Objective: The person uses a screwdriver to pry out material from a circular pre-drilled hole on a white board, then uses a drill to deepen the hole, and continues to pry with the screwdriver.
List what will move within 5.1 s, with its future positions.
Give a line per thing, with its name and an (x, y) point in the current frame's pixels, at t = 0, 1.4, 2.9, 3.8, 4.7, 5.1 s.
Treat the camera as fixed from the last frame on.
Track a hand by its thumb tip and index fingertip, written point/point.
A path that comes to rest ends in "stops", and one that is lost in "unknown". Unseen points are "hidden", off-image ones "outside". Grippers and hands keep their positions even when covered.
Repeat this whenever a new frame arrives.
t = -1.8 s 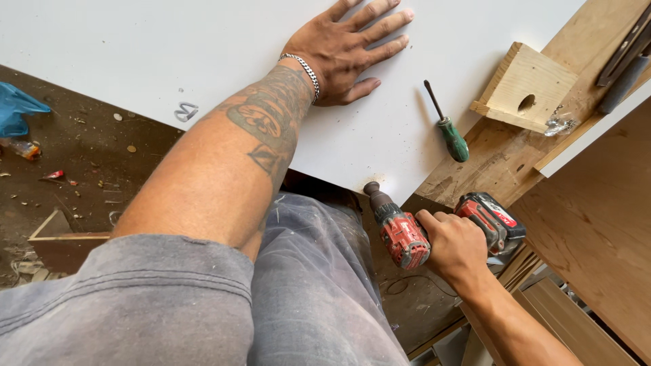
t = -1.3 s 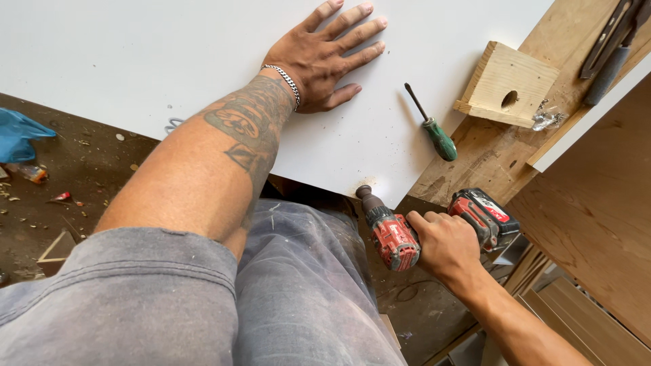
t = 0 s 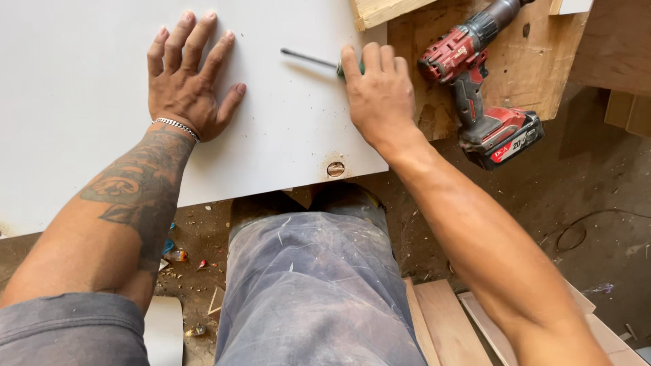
green-handled screwdriver: (339, 68) (346, 203) (366, 177) (373, 178) (369, 173) (366, 182)
left hand: (242, 88)/(231, 34) (246, 85)/(238, 31) (248, 84)/(239, 30) stops
right hand: (363, 75)/(352, 50) (356, 211)/(364, 220) (383, 190)/(381, 182) (368, 182)/(394, 181) (389, 174)/(386, 172) (381, 199)/(374, 174)

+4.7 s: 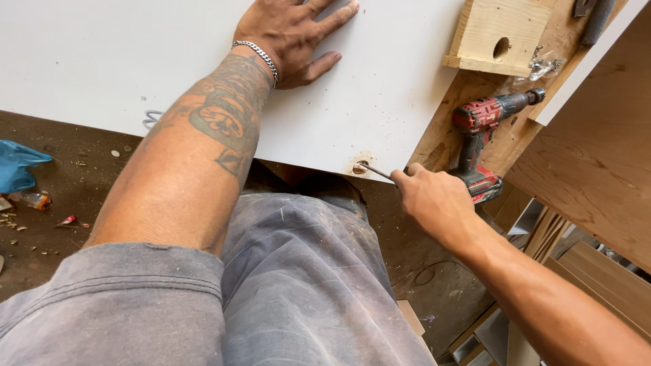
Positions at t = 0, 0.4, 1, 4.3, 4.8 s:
green-handled screwdriver: (399, 184) (389, 191) (387, 192) (390, 155) (410, 167)
left hand: (339, 57)/(354, 7) (338, 59)/(353, 9) (336, 60)/(352, 7) (329, 61)/(340, 16) (325, 58)/(322, 19)
right hand: (412, 191)/(406, 188) (394, 209)/(389, 185) (394, 216)/(385, 185) (388, 147)/(414, 163) (410, 173)/(416, 168)

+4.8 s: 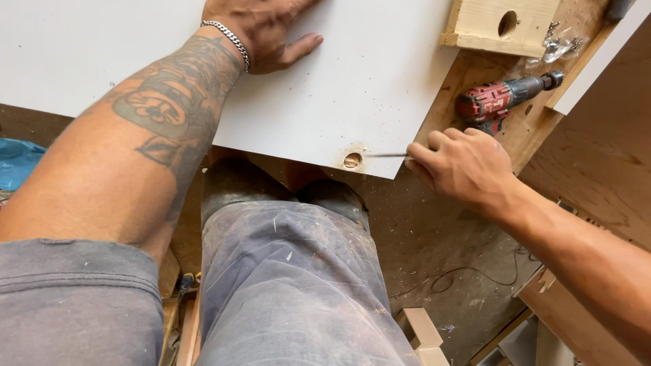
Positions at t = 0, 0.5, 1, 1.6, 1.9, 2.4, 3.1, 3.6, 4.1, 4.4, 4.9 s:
green-handled screwdriver: (412, 156) (396, 165) (382, 175) (402, 188) (380, 181) (384, 202) (385, 181) (381, 206) (393, 194) (384, 190) (394, 199)
right hand: (412, 162)/(419, 157) (405, 172)/(408, 183) (379, 170)/(393, 195) (399, 187)/(400, 202) (375, 173)/(368, 189) (366, 177)/(379, 201) (370, 170)/(369, 186) (365, 184)/(379, 207) (377, 178)/(384, 198) (383, 177)/(379, 190) (370, 173)/(383, 198)

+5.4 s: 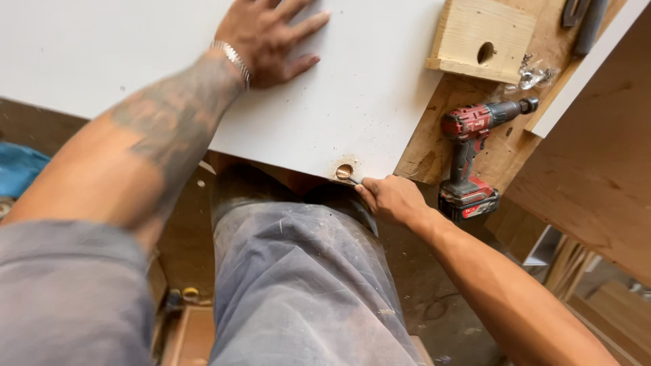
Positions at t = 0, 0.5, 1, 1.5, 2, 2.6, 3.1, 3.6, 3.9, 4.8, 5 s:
green-handled screwdriver: (373, 190) (361, 198) (375, 199) (364, 193) (368, 188) (379, 182) (380, 181) (382, 198) (376, 196) (362, 208) (359, 212)
left hand: (316, 63)/(324, 22) (346, 183)/(338, 177) (265, 178)/(258, 160) (300, 144)/(258, 70) (300, 147)/(263, 67) (297, 148)/(262, 68) (305, 163)/(298, 114) (309, 182)/(302, 175) (270, 192)/(266, 174) (319, 148)/(306, 74) (320, 147)/(307, 74)
right hand: (356, 190)/(377, 201) (362, 201)/(356, 197) (381, 205)/(373, 194) (369, 207)/(372, 207) (376, 199)/(378, 205) (381, 192)/(362, 175) (378, 189)/(360, 174) (381, 203)/(370, 185) (374, 198)/(372, 198) (363, 210)/(356, 208) (361, 212)/(354, 200)

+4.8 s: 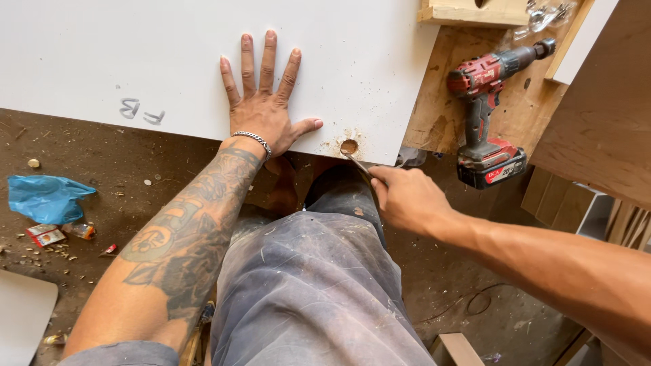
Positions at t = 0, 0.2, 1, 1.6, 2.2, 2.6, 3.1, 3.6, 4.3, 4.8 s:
green-handled screwdriver: (375, 181) (373, 188) (362, 187) (351, 183) (342, 185) (384, 226) (366, 204) (367, 177) (376, 174) (385, 162)
left hand: (324, 125)/(300, 49) (324, 124)/(302, 49) (325, 124)/(302, 49) (325, 122)/(299, 47) (320, 124)/(295, 50) (356, 161)/(353, 150) (307, 180)/(282, 180) (294, 102)/(272, 45) (298, 102)/(275, 44) (299, 104)/(276, 45)
right hand: (376, 182)/(369, 183) (375, 186)/(367, 177) (361, 188)/(355, 188) (347, 193)/(355, 173) (340, 192)/(343, 173) (381, 229)/(383, 212) (366, 218)/(365, 186) (377, 203)/(366, 201) (390, 182)/(378, 185) (389, 181)/(377, 168)

